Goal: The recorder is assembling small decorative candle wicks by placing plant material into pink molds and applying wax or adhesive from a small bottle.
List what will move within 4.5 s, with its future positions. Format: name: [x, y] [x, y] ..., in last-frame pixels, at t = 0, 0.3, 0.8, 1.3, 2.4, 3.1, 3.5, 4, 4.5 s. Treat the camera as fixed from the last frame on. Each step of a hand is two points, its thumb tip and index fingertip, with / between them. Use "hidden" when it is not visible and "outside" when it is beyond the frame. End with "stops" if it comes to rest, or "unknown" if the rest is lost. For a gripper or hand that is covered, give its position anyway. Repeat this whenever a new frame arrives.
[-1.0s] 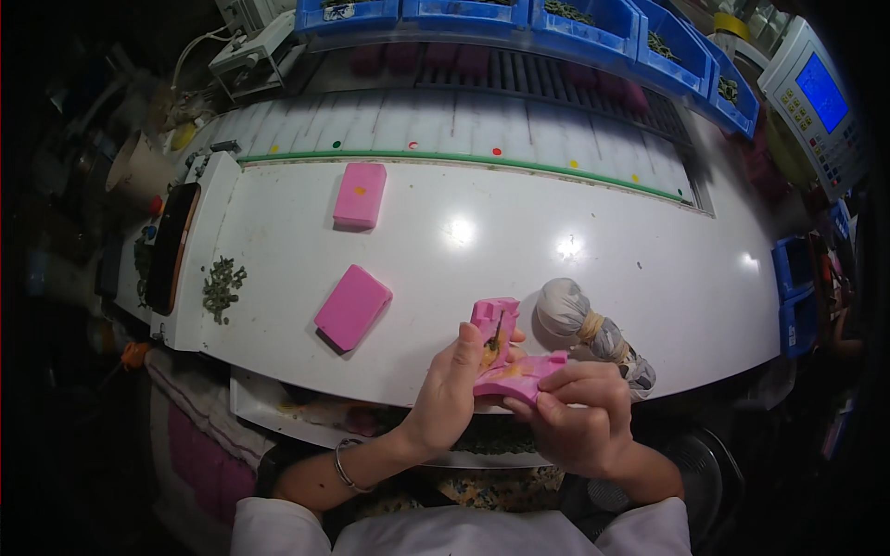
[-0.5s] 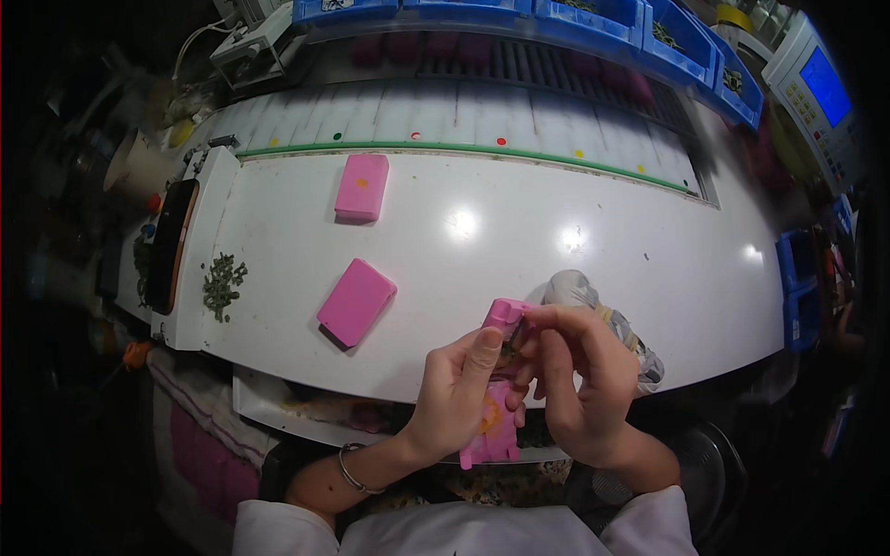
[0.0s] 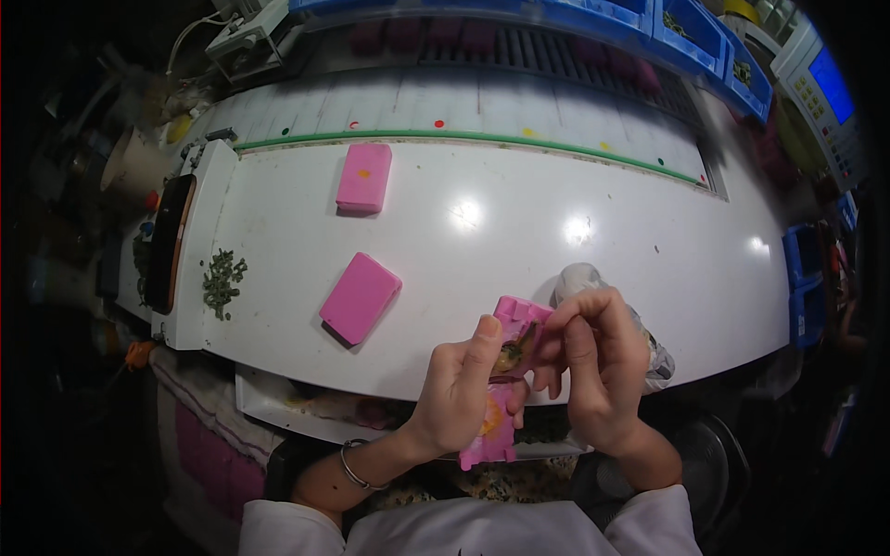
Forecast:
pink silicone mold: [506, 373] [518, 374] [539, 380] [515, 352] [520, 351] [520, 345] [486, 423] [507, 410] [508, 407]
green wax ring with stem: [512, 353] [531, 366] [557, 397] [527, 362] [537, 363] [562, 371] [556, 346] [523, 343] [533, 337]
left hand: [485, 314]/[539, 354] [510, 324]/[544, 310] [538, 433]/[529, 303] [491, 362]/[525, 333] [493, 320]/[530, 339] [494, 317]/[517, 324] [505, 374]/[517, 366] [528, 368]/[533, 356] [535, 363]/[542, 357]
right hand: [562, 321]/[549, 321] [560, 321]/[545, 332] [551, 313]/[507, 353] [542, 382]/[553, 325] [541, 383]/[550, 345] [553, 382]/[561, 363] [574, 370]/[577, 340] [543, 380]/[547, 346] [543, 384]/[545, 355]

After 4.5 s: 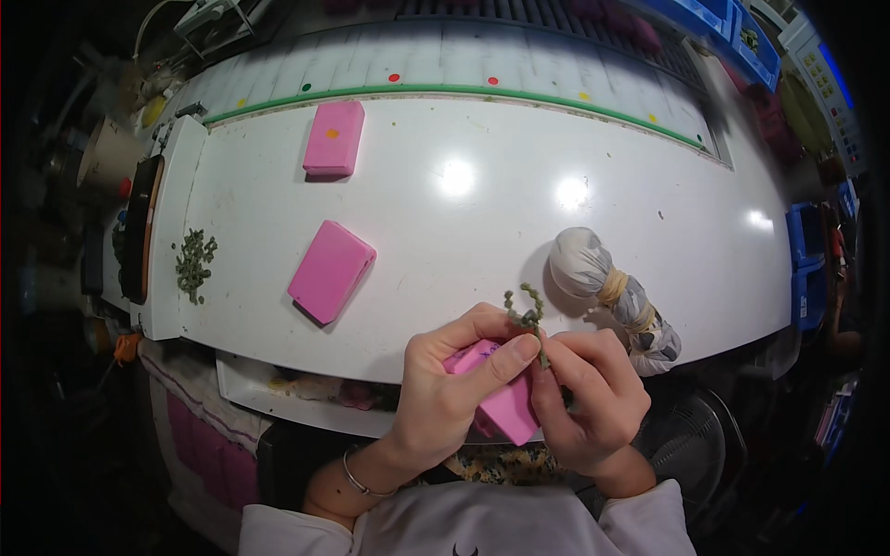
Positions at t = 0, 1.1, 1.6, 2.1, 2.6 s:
pink silicone mold: [498, 392] [457, 389] [472, 393] [480, 401] [480, 389]
green wax ring with stem: [526, 311] [480, 284] [479, 333] [494, 354] [517, 335]
left hand: [527, 343]/[536, 334] [474, 339]/[472, 317] [494, 354]/[493, 339] [506, 368]/[510, 359] [517, 354]/[513, 346]
right hand: [537, 365]/[540, 333] [500, 318]/[513, 303] [506, 358]/[517, 340] [521, 374]/[512, 371] [550, 380]/[572, 377]

